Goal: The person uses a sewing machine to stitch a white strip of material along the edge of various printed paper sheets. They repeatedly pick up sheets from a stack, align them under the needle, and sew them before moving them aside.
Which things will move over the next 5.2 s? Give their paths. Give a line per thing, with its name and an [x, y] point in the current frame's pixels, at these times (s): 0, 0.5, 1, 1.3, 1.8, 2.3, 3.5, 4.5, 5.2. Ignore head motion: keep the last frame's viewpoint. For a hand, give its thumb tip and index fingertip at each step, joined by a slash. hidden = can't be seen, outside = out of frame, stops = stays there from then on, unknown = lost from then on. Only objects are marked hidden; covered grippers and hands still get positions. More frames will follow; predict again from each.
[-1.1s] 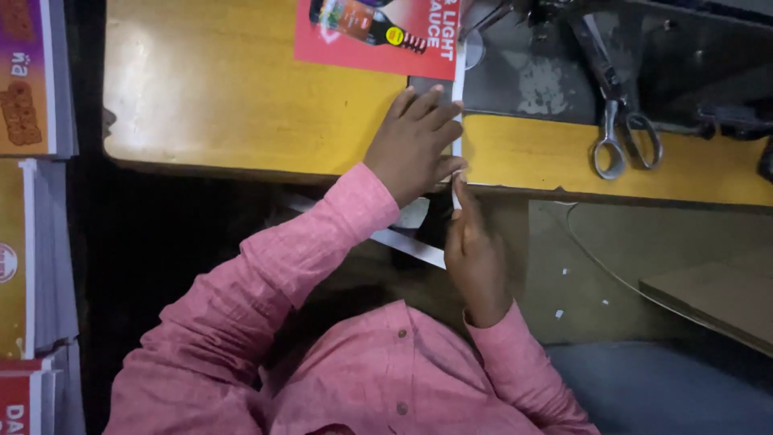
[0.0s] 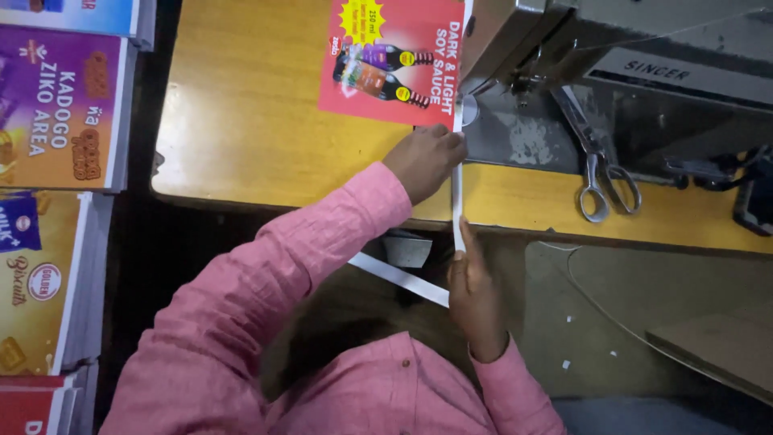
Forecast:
white fabric strip: [458, 211] [458, 215] [458, 216] [457, 216] [455, 217] [455, 216] [455, 210] [457, 154] [463, 145]
left hand: [452, 162]/[459, 157] [474, 201]/[457, 175] [472, 202]/[459, 177] [472, 205]/[461, 176] [470, 202]/[462, 177] [469, 208]/[459, 185] [469, 198]/[457, 180] [443, 150]/[451, 150] [449, 117]/[440, 117]
right hand: [459, 257]/[460, 221] [457, 260]/[460, 219] [453, 255]/[453, 218] [454, 258]/[455, 220] [453, 256]/[455, 221] [449, 256]/[450, 220] [452, 248]/[452, 212] [467, 173]/[454, 157] [474, 157]/[469, 141]

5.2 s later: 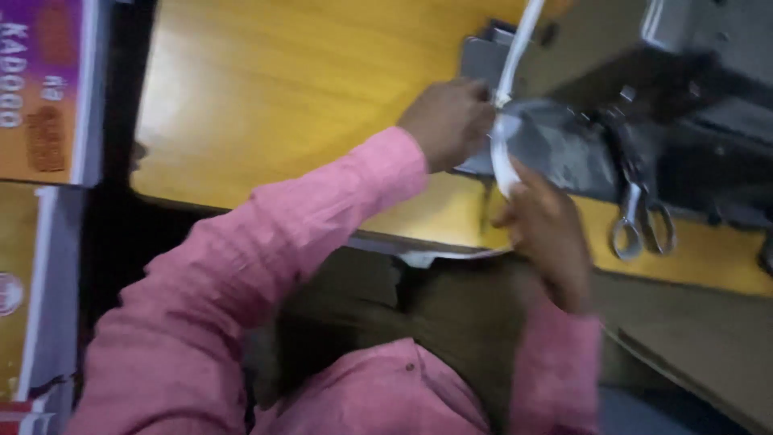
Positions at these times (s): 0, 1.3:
metal scissors: [633, 184] [613, 229]
left hand: [491, 132]/[480, 130] [520, 72]/[510, 74]
right hand: [517, 187]/[509, 161] [580, 252]/[610, 272]

